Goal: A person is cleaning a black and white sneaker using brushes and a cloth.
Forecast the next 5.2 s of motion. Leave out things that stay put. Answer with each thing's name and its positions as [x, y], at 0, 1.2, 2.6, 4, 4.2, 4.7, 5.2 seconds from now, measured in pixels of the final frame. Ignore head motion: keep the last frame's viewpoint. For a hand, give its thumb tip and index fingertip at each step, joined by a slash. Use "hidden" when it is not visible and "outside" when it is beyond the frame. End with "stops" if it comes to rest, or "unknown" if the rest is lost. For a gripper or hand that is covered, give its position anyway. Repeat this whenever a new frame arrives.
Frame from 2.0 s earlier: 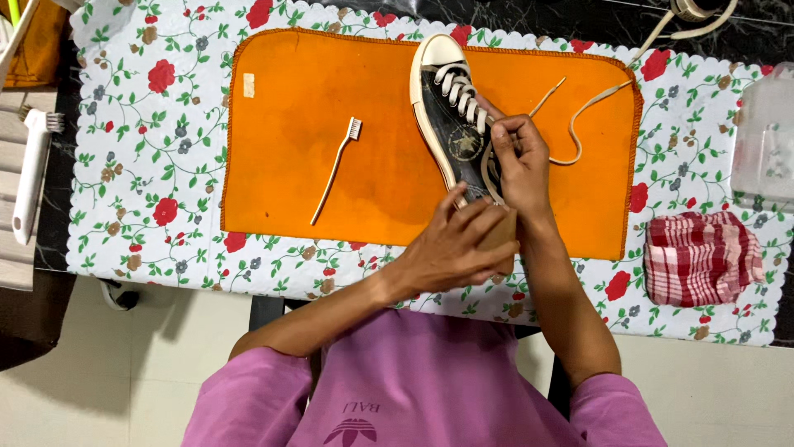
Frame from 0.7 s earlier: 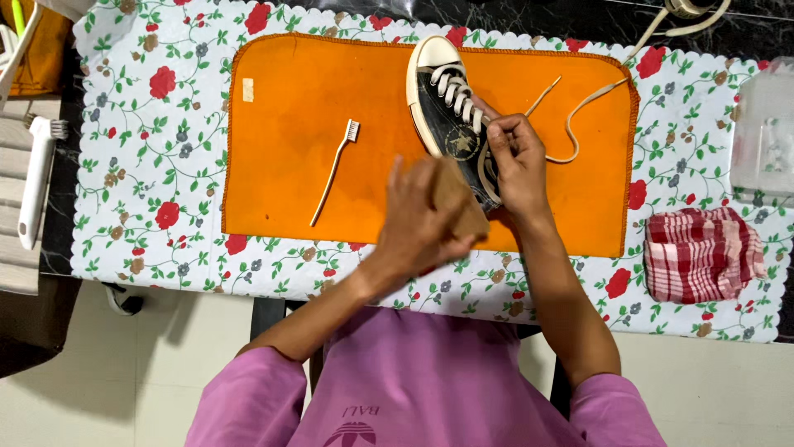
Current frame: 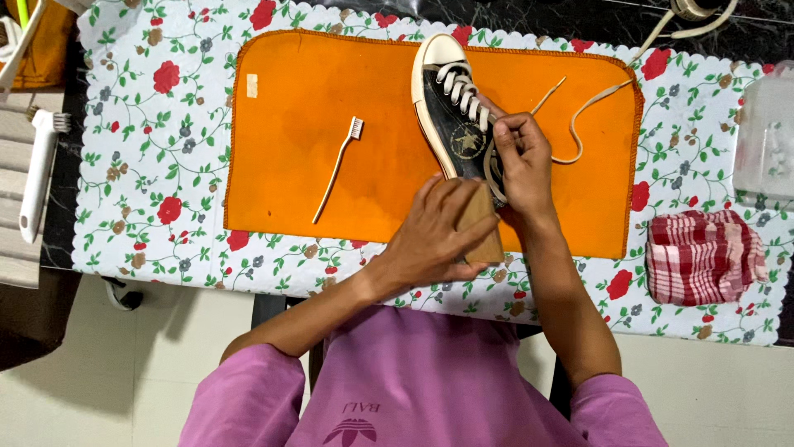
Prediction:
black and white laced sneaker: [458, 122] [460, 124] [460, 157] stops
wooden scrub brush: [478, 223] [455, 183] [413, 136] [417, 140] [408, 95] [413, 125] [414, 132]
left hand: [490, 260]/[491, 214] [473, 227]/[477, 169] [438, 176]/[427, 121] [422, 188]/[433, 122] [421, 149]/[427, 81] [410, 177]/[444, 107] [408, 185]/[445, 110]
right hand: [492, 122]/[487, 133] [492, 125]/[487, 137] [480, 156]/[476, 163] stops

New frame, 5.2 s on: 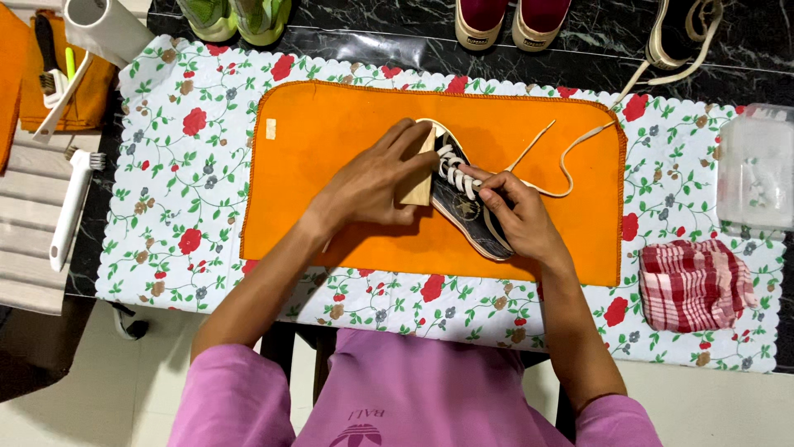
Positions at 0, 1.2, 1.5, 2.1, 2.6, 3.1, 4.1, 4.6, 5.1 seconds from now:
wooden scrub brush: [417, 168] [409, 172] [410, 135] [418, 156] [433, 166] [441, 172] [464, 205] [467, 209] [465, 190]
left hand: [412, 215]/[445, 148] [409, 220]/[436, 154] [413, 192]/[429, 125] [427, 205]/[434, 144] [441, 215]/[448, 156] [452, 218]/[456, 165] [467, 243]/[481, 199] [472, 247]/[487, 205] [473, 235]/[487, 185]

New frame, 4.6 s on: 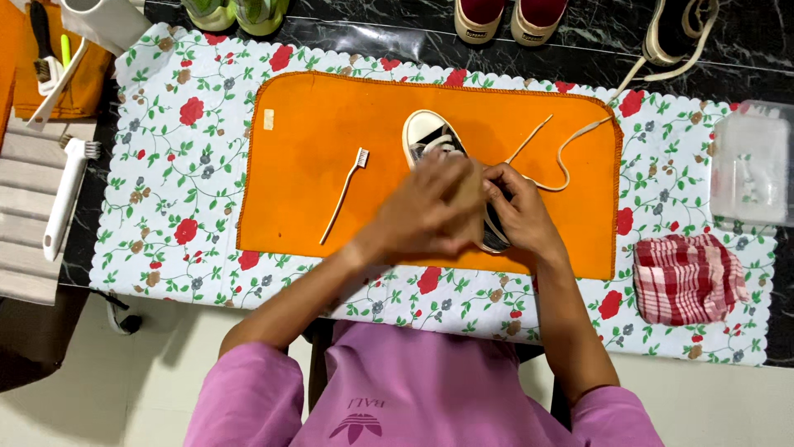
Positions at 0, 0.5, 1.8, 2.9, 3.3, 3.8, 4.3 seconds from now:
wooden scrub brush: [466, 201] [465, 183] [449, 172] [306, 173] stops
left hand: [471, 239]/[487, 197] [473, 227]/[487, 177] [443, 221]/[452, 160] [310, 215]/[295, 148] [366, 219]/[332, 140] [526, 266]/[557, 180] [616, 304]/[678, 264]
right hand: [480, 180]/[474, 184] [485, 182]/[478, 184] [476, 182]/[471, 182] [346, 219]/[338, 186] [363, 218]/[358, 173] [568, 220]/[600, 180] [643, 300]/[703, 278]

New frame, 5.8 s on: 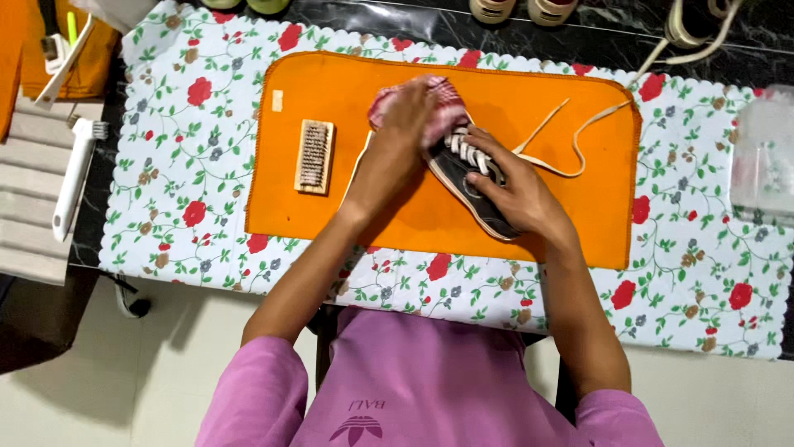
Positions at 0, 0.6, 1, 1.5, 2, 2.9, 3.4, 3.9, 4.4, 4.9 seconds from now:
red and white checked cloth: [418, 112] [447, 189] [420, 140] [445, 172] [488, 259] [477, 232] [408, 139] [431, 115] [448, 204] [453, 187]
left hand: [409, 137]/[428, 83] [460, 223]/[472, 196] [424, 178]/[441, 138] [427, 197]/[444, 169] [497, 286]/[510, 266] [496, 264]/[512, 243] [442, 179]/[454, 151] [430, 150]/[443, 123] [467, 236]/[483, 211] [479, 223]/[490, 197]
right hand: [466, 178]/[461, 136] [485, 162]/[468, 140] stops

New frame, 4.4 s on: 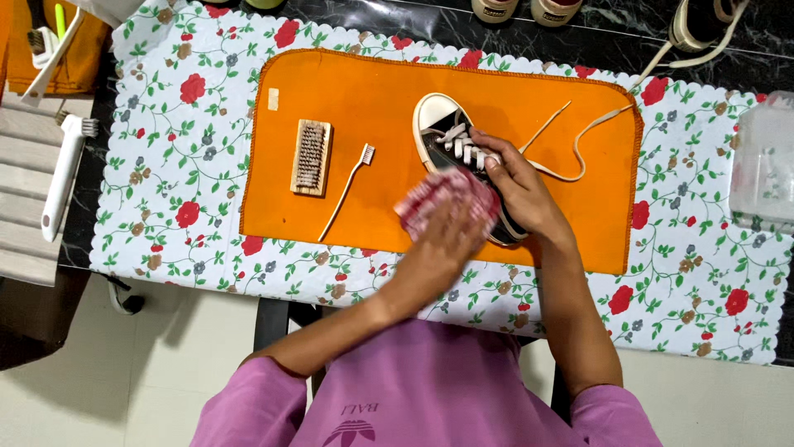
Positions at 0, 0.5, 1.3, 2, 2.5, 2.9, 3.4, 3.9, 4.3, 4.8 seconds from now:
black and white laced sneaker: [466, 166] [467, 167] [460, 164] [460, 164] [460, 164] [474, 174] stops
wooden scrub brush: [311, 158] [311, 158] [311, 158] [311, 158] [311, 158] [311, 158] [311, 158] [311, 158] [317, 155] [336, 139]
red and white checked cloth: [447, 209] [451, 191] [625, 197] [670, 269] [690, 278] stops
left hand: [465, 242]/[481, 217] [477, 229]/[489, 203] [615, 236]/[652, 226] [637, 341]/[688, 304] [599, 233]/[641, 169] [456, 163]/[454, 118] [434, 200]/[439, 118] [457, 276]/[458, 181] [346, 166]/[299, 138] [346, 159]/[284, 117]
right hand: [489, 161]/[472, 137] [488, 164]/[473, 139] [690, 218]/[643, 168] [709, 299]/[741, 280] [621, 206]/[663, 176] [473, 192]/[486, 147] [493, 183]/[478, 169] [492, 183]/[472, 178] [499, 166]/[477, 150] [497, 159]/[485, 144]

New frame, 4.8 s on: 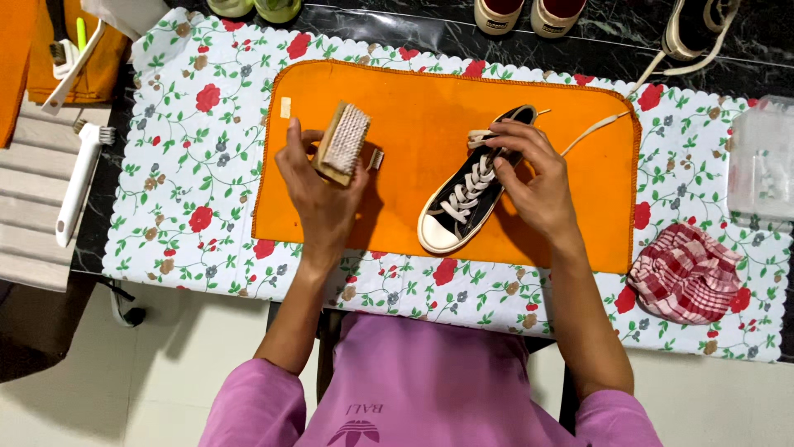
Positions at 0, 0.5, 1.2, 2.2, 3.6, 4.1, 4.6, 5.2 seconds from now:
black and white laced sneaker: [474, 183] [484, 170] [484, 170] [484, 170] [475, 179] stops
wooden scrub brush: [342, 143] [515, 136] outside outside [427, 175] [436, 173] stops
left hand: [352, 163]/[294, 121] [496, 149]/[521, 107] outside outside [427, 196]/[448, 171] [434, 191]/[456, 166] stops
right hand: [497, 160]/[486, 146] [561, 158]/[569, 130] outside outside [488, 158]/[501, 150] [487, 133]/[497, 129] [459, 137]/[459, 127] [499, 111]/[503, 110]

